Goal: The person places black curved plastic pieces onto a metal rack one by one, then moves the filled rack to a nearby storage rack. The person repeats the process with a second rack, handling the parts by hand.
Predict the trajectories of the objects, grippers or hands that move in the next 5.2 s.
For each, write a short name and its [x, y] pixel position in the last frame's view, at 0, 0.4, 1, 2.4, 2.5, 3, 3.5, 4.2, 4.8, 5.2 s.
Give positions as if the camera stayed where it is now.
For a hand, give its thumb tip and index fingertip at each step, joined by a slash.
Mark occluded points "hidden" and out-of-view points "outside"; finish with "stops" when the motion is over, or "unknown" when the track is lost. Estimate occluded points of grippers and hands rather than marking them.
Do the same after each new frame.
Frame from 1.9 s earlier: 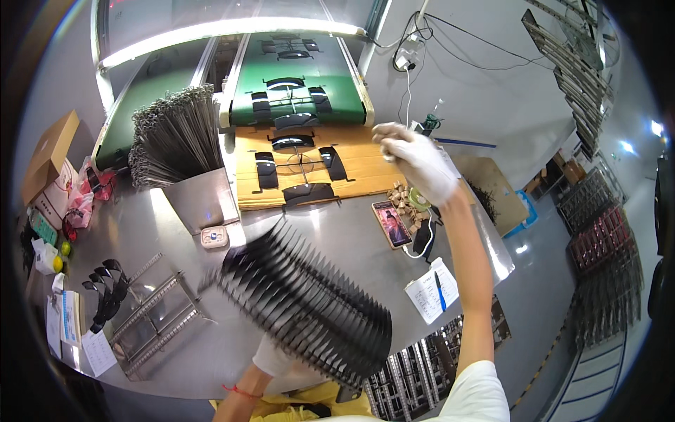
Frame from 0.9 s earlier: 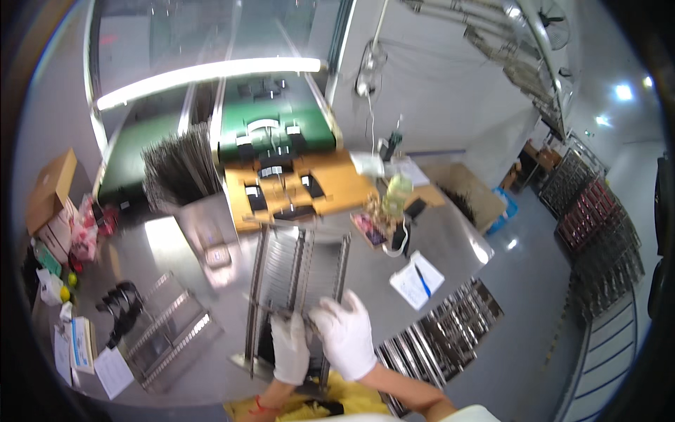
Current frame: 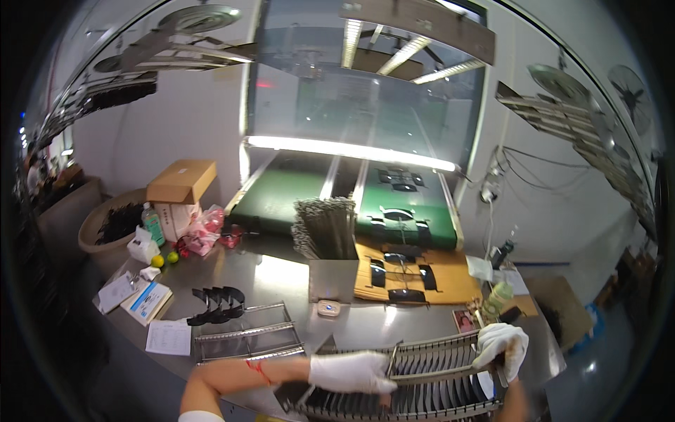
metal rack full of black lenses: [406, 378] [477, 330] [465, 191] hidden hidden hidden hidden hidden hidden hidden
slotted metal rack: [411, 42] [419, 41] [318, 299] [393, 384] [378, 382] [380, 379] [379, 382] [398, 375] stops
black cross-shaped wire holder: [400, 229] [400, 229] [400, 229] [400, 229] [400, 229] [400, 229] [409, 229] [369, 334] [253, 336] [245, 338]
black curved plastic lens: [424, 231] [424, 231] [424, 231] [424, 231] [424, 231] [424, 231] [421, 225] [391, 288] [360, 343] [353, 344]
black curved plastic lens: [398, 214] [398, 214] [398, 214] [398, 214] [398, 214] [398, 214] [410, 213] [343, 261] [287, 296] [288, 303]
black curved plastic lens: [377, 226] [377, 226] [377, 226] [377, 226] [377, 226] [377, 226] [394, 226] [295, 276] [214, 311] [210, 306]
black curved plastic lens: [401, 249] [401, 249] [401, 249] [401, 249] [401, 249] [401, 249] [408, 250] [319, 332] [226, 395] [208, 395]
left hand: [397, 379]/[391, 384] [396, 31]/[407, 35] [317, 303]/[324, 296] [385, 385]/[394, 375] [383, 385]/[391, 374] [385, 381]/[390, 369] [383, 382]/[393, 372] [378, 338]/[361, 307] [242, 321]/[259, 300] [237, 319]/[262, 301]
right hand: [518, 339]/[477, 362] [585, 344]/[545, 357] [516, 165]/[521, 168] [458, 169]/[460, 164] [452, 198]/[455, 196] [422, 263]/[434, 252] [431, 240]/[446, 230] [378, 357]/[384, 339] [365, 363]/[368, 351] [358, 373]/[361, 372]

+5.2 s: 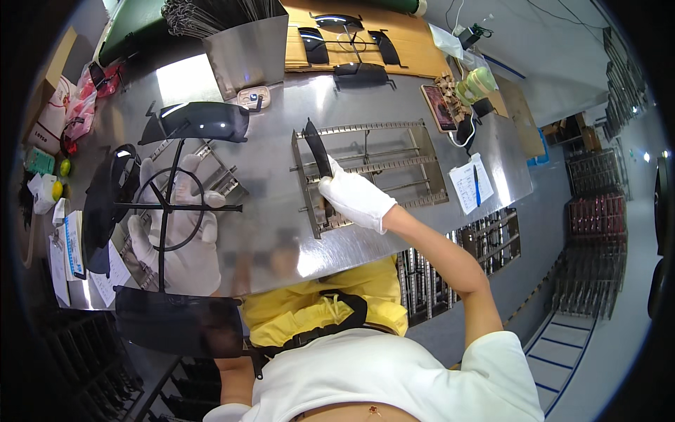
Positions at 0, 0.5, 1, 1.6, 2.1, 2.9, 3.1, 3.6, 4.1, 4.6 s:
black cross-shaped wire holder: [167, 207] [214, 194] [203, 231] [118, 262] [183, 240] [109, 268] [103, 254] [224, 237] [164, 234] [334, 176]
black curved plastic lens: [319, 156] [347, 151] stops
black curved plastic lens: [196, 122] [296, 117] [292, 163] [328, 159] [331, 161] [357, 148] stops
black curved plastic lens: [101, 211] [130, 136] [198, 187] [124, 179] [203, 153] [337, 150] [333, 154] [358, 151] stops
black curved plastic lens: [179, 322] [162, 325] [116, 273] [107, 345] [107, 258] [99, 328] [93, 335] [280, 162] [344, 155] [353, 152]
left hand: [127, 217]/[147, 152] [161, 173]/[227, 123] [149, 220]/[201, 206] [99, 244]/[137, 193] [143, 224]/[193, 198] [106, 264]/[108, 200] [98, 247]/[102, 184] [253, 210]/[206, 176] [162, 248]/[133, 211] [299, 225]/[266, 199]
right hand: [331, 190]/[333, 187] [307, 150]/[316, 90] [321, 207]/[301, 152] [337, 203]/[340, 201] [318, 193]/[320, 153] [344, 193]/[346, 189] [341, 198]/[347, 197] [307, 208]/[297, 149] [347, 202]/[350, 197] [343, 203]/[333, 191]

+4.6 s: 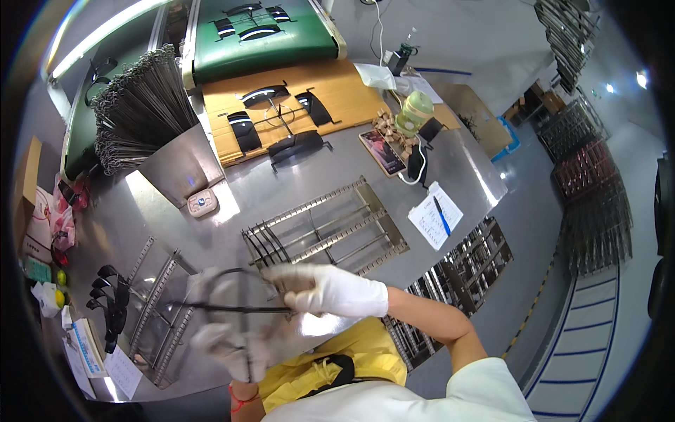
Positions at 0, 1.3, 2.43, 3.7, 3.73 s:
black cross-shaped wire holder: [241, 308] [92, 95] stops
black cross-shaped wire holder: [280, 115] [206, 238] [192, 292] [209, 379] [177, 390]
black curved plastic lens: [313, 108] [265, 181] [315, 289] stops
black curved plastic lens: [265, 95] [149, 176] [229, 215] [309, 278] [311, 280]
black curved plastic lens: [244, 131] [138, 296] [117, 251] [235, 289] [262, 236]
black curved plastic lens: [295, 148] [279, 320] [159, 378] [155, 382] [137, 390]
left hand: [248, 332]/[215, 316] [251, 233]/[199, 192] [156, 299]/[187, 247] [187, 336]/[211, 331] [173, 346]/[187, 340]
right hand: [285, 299]/[278, 286] [274, 207]/[278, 173] [249, 256]/[249, 199] [284, 264]/[253, 242] [293, 257]/[260, 232]

